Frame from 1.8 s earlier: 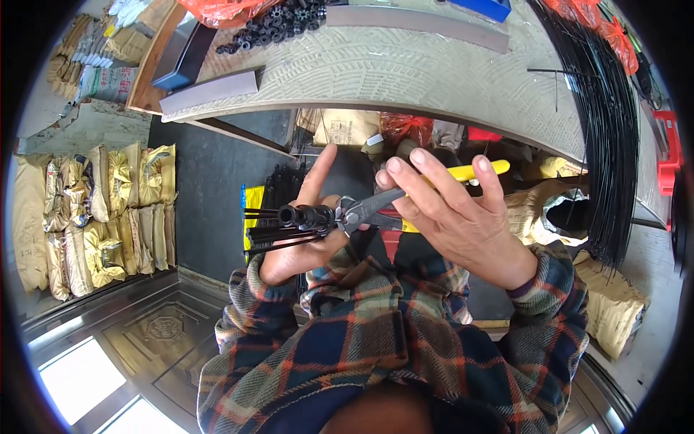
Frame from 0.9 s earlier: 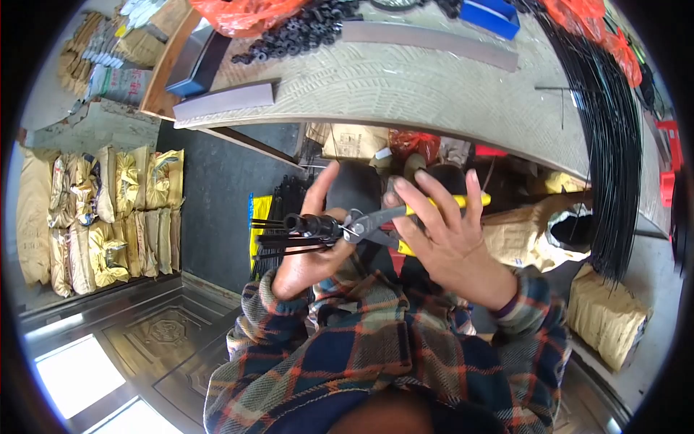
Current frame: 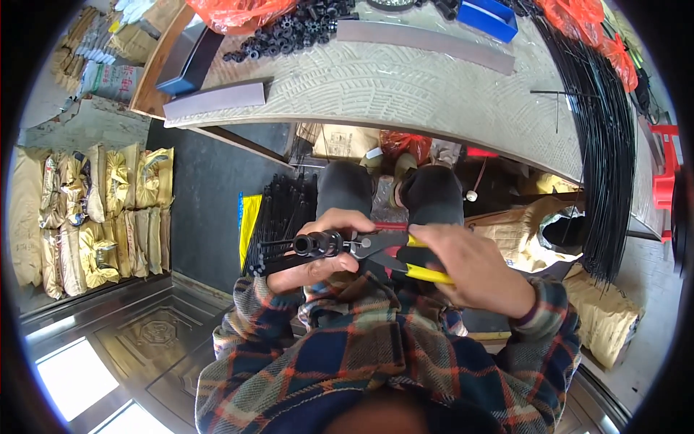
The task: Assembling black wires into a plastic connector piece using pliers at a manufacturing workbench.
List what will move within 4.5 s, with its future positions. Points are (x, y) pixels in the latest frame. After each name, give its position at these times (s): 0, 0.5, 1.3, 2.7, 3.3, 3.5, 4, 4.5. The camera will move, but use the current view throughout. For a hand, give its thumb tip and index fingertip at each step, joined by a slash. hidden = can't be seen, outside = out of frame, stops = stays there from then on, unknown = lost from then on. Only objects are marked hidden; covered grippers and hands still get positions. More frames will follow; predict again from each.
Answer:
yellow-handled pliers: (403, 253) (418, 258) (405, 219) (407, 220) (409, 237) (401, 217) outside outside
black wire bundle with tubular connector: (314, 247) (331, 253) (318, 218) (301, 208) (308, 223) (311, 201) (357, 205) (332, 189)
left hand: (357, 276)/(367, 226) (369, 280)/(383, 226) (347, 234)/(357, 197) (300, 226)/(346, 211) (312, 240)/(355, 215) (311, 207)/(353, 186) (360, 205)/(388, 195) (334, 192)/(360, 174)
right hand: (427, 280)/(415, 238) (443, 283)/(427, 261) (431, 231)/(419, 207) (424, 249)/(409, 205) (416, 252)/(401, 215) (409, 238)/(413, 212) (410, 2)/outside outside

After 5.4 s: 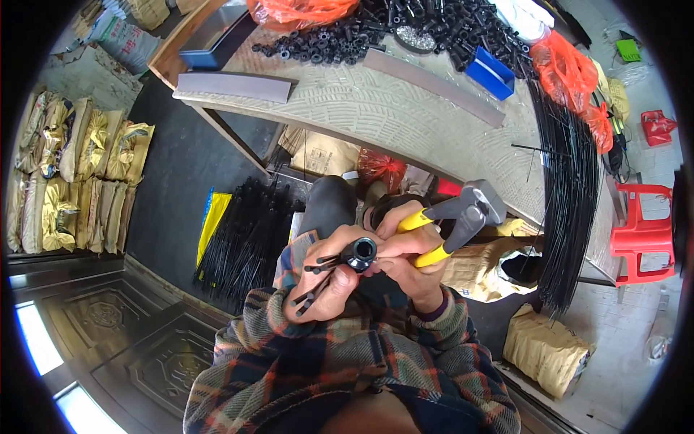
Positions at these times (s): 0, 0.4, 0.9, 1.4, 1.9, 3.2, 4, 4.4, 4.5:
yellow-handled pliers: (442, 226) (446, 232) (448, 212) (437, 210) (424, 202) (409, 224) (401, 235) (411, 258) (416, 260)
black wire bundle with tubular connector: (347, 260) (352, 257) (354, 246) (347, 242) (338, 241) (316, 236) (323, 239) (321, 243) (320, 249)
left hand: (354, 274)/(373, 247) (358, 272)/(376, 246) (362, 259)/(377, 237) (359, 255)/(370, 228) (351, 249)/(362, 224) (328, 254)/(349, 223) (337, 252)/(350, 214) (324, 259)/(357, 233) (326, 265)/(357, 243)
right hand: (366, 265)/(374, 254) (385, 247)/(391, 239) (385, 256)/(390, 245) (369, 249)/(376, 239) (363, 246)/(366, 234) (436, 223)/(413, 193) (424, 242)/(417, 226) (443, 282)/(429, 268) (441, 284)/(432, 270)

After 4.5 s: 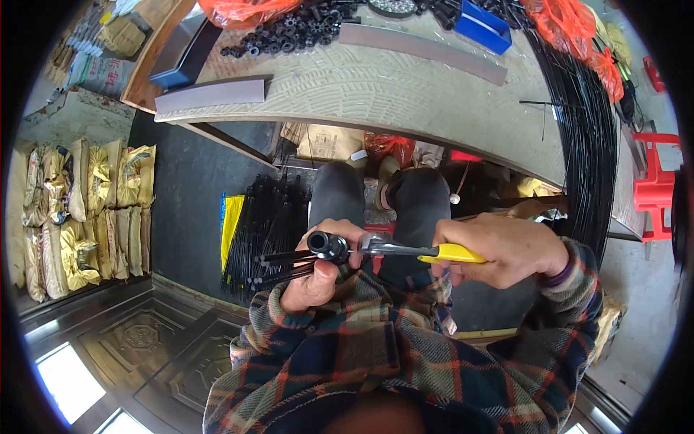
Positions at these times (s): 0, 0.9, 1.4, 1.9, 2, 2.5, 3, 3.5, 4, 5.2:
yellow-handled pliers: (425, 253) (395, 243) (471, 104) stops
black wire bundle with tubular connector: (320, 253) (298, 243) (218, 219) (444, 204) (428, 197) (381, 199) (395, 210) (339, 195) (335, 195) (423, 154)
black plastic notched ring: hidden hidden hidden hidden hidden hidden hidden hidden (344, 51) (439, 125)
left hand: (325, 273)/(362, 238) (291, 255)/(346, 220) (166, 252)/(212, 195) (350, 174)/(369, 176) (382, 204)/(368, 171) (378, 211)/(375, 195) (381, 216)/(379, 214) (352, 209)/(357, 190) (349, 197)/(355, 173) (441, 169)/(436, 143)
right hand: (457, 272)/(446, 258) (431, 254)/(414, 234) (440, 162)/(447, 143) (481, 213)/(462, 218) (406, 194)/(407, 203) (374, 209)/(372, 182) (400, 223)/(398, 194) (342, 65)/(342, 53) (354, 50)/(357, 47) (449, 113)/(435, 113)

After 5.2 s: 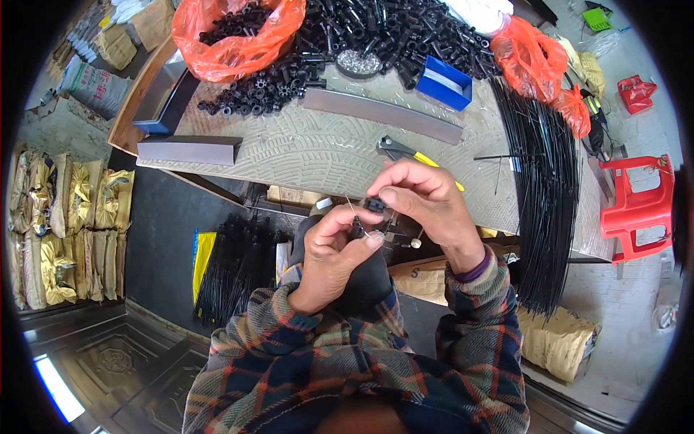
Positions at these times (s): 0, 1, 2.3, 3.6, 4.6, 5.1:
black wire bundle with tubular connector: (362, 228) (358, 224) (357, 248) (311, 285) (314, 284) (318, 300)
black plastic notched ring: (375, 204) (375, 205) (360, 239) (321, 287) (294, 289) (309, 299)
left hand: (378, 241)/(374, 218) (376, 236)/(371, 216) (356, 256)/(352, 232) (315, 299)/(318, 279) (308, 294)/(304, 255) (330, 310)/(326, 276)
right hand: (384, 193)/(373, 192) (372, 224)/(382, 202) (364, 256)/(365, 230) (331, 302)/(338, 271) (330, 280)/(337, 267) (325, 288)/(323, 280)

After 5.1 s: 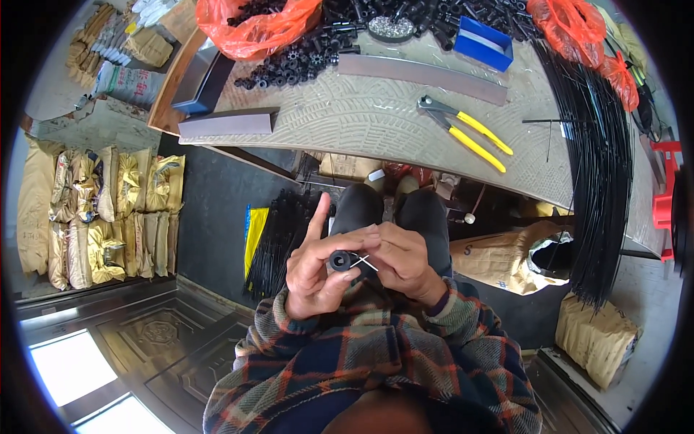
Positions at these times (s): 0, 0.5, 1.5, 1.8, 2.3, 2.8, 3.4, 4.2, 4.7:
yellow-handled pliers: (462, 129) (462, 129) (457, 127) (465, 169) (418, 231) (430, 251) (433, 298) (432, 256) (448, 254)
black wire bundle with tubular connector: (352, 264) (365, 269) (351, 237) (344, 232) (347, 238) (355, 259) (366, 288) (369, 272) (368, 265)
black plastic notched ring: (339, 260) (363, 266) (351, 228) (342, 224) (344, 231) (351, 254) (361, 285) (366, 270) (366, 262)
left hand: (361, 274)/(360, 237) (384, 295)/(388, 261) (330, 226)/(382, 217) (324, 240)/(364, 241) (331, 248)/(365, 233) (348, 282)/(380, 216) (376, 329)/(403, 269) (399, 299)/(406, 244) (356, 295)/(385, 236)
right hand: (363, 254)/(360, 243) (372, 257)/(365, 248) (461, 141)/(478, 136) (448, 195)/(450, 181) (453, 215)/(427, 190) (458, 244)/(457, 225) (456, 326)/(438, 297) (461, 270)/(436, 249) (407, 290)/(412, 259)

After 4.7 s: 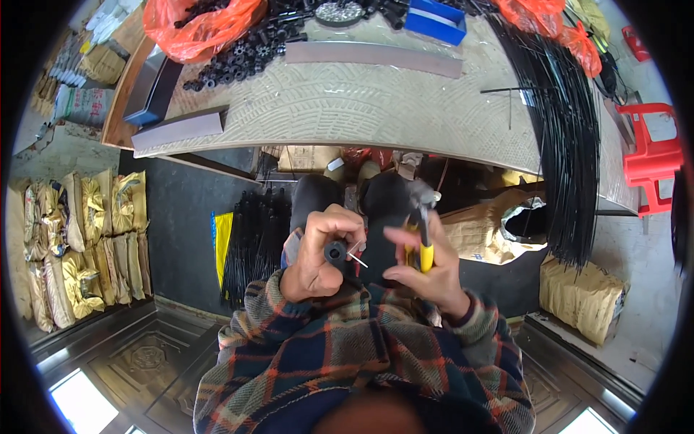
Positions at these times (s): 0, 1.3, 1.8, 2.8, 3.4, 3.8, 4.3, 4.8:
yellow-handled pliers: (421, 233) (416, 237) (419, 280) (418, 233) (414, 225) (392, 225) (419, 94) (344, 4)
black wire bundle with tubular connector: (337, 255) (339, 249) (350, 271) (344, 256) (341, 247) (334, 235) (321, 218) (314, 211)
black plastic notched ring: (335, 252) (338, 245) (349, 268) (343, 253) (340, 244) (332, 232) (318, 212) (314, 207)
left hand: (329, 289)/(352, 222) (339, 273)/(363, 219) (365, 311)/(391, 242) (370, 286)/(371, 225) (372, 273)/(363, 213) (337, 249)/(347, 199) (318, 220)/(334, 193) (312, 220)/(337, 192)
right hand: (382, 276)/(383, 243) (434, 238)/(425, 226) (446, 302)/(422, 279) (437, 241)/(429, 222) (431, 227)/(416, 210) (394, 228)/(397, 216) (389, 121)/(388, 114) (354, 20)/(359, 15)

